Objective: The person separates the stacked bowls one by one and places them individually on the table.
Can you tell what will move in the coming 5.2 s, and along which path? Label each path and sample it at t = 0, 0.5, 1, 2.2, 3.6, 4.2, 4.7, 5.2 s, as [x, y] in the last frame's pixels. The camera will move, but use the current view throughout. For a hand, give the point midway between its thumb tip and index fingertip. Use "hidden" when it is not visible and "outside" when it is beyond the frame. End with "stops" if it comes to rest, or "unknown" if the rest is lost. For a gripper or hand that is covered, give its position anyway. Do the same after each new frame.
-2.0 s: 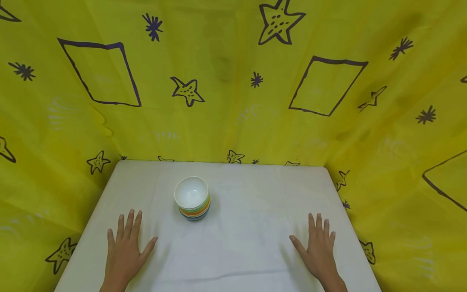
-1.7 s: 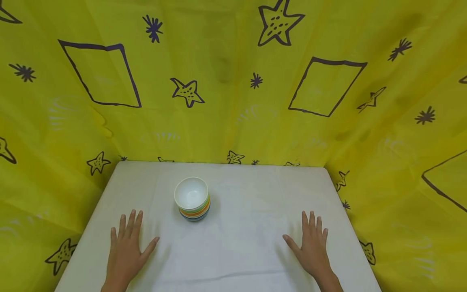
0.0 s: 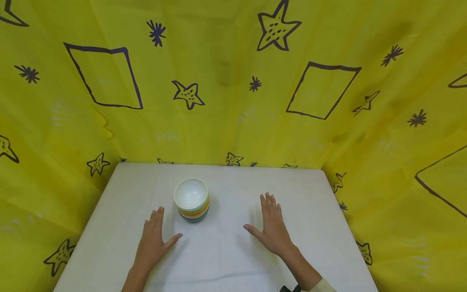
left hand: [174, 222] [177, 220] [179, 218] [187, 214] [192, 212] stops
right hand: [257, 211] [245, 205] [235, 199] [207, 191] [197, 197] [197, 196] [196, 197] [194, 193]

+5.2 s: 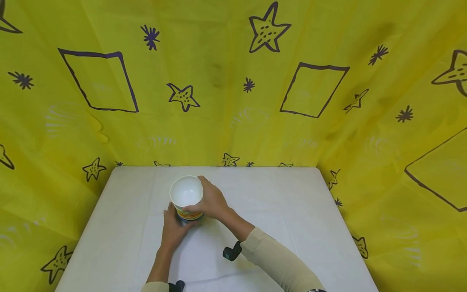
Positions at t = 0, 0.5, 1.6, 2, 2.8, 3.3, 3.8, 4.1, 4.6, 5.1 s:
white bowl: [186, 192] [188, 186] [226, 185] [227, 195] [228, 199] stops
right hand: [191, 194] [193, 188] [228, 188] [230, 197] [231, 202] [230, 202] [230, 201] [231, 201] [233, 201] [232, 194]

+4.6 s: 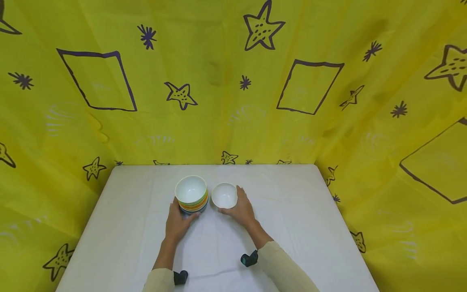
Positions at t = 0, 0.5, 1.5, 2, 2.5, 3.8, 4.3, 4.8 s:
right hand: [231, 198] [230, 191] [215, 181] [204, 186] [199, 192] [195, 191] [195, 190] [198, 187]

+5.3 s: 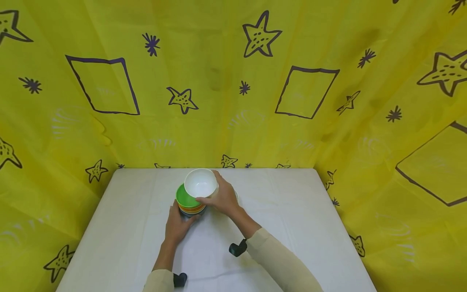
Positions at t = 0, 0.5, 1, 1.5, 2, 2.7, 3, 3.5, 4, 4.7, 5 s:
white bowl: [201, 184] [211, 182] [224, 185] [238, 187] [249, 191] [253, 197] stops
right hand: [205, 186] [216, 184] [229, 188] [243, 189] [254, 193] [259, 199] [259, 201] [259, 199] [259, 202] [261, 196] [253, 189]

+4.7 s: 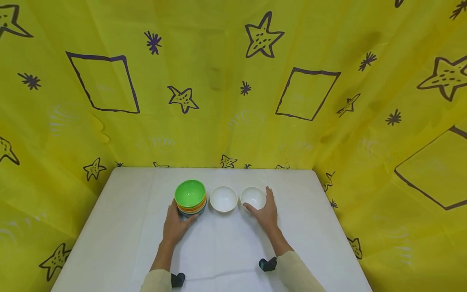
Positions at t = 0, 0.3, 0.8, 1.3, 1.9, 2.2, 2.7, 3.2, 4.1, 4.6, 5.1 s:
right hand: [260, 196] [252, 190] [233, 182] [213, 184] [201, 190] [199, 194] [198, 195] [195, 196] [194, 195] [194, 193] [194, 191]

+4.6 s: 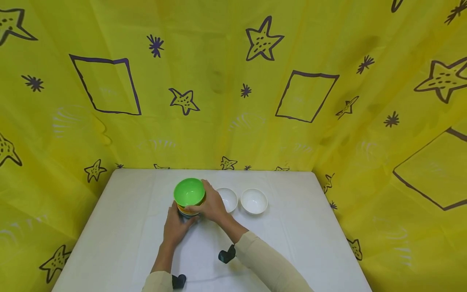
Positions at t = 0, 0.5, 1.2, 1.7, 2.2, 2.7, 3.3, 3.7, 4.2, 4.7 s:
green bowl: [189, 192] [191, 189] [201, 186] [212, 184] [223, 184] [235, 185] [247, 185] [257, 187] [270, 190] [280, 191]
right hand: [194, 194] [195, 192] [206, 188] [218, 187] [228, 187] [239, 188] [251, 189] [261, 191] [275, 194] [285, 196]

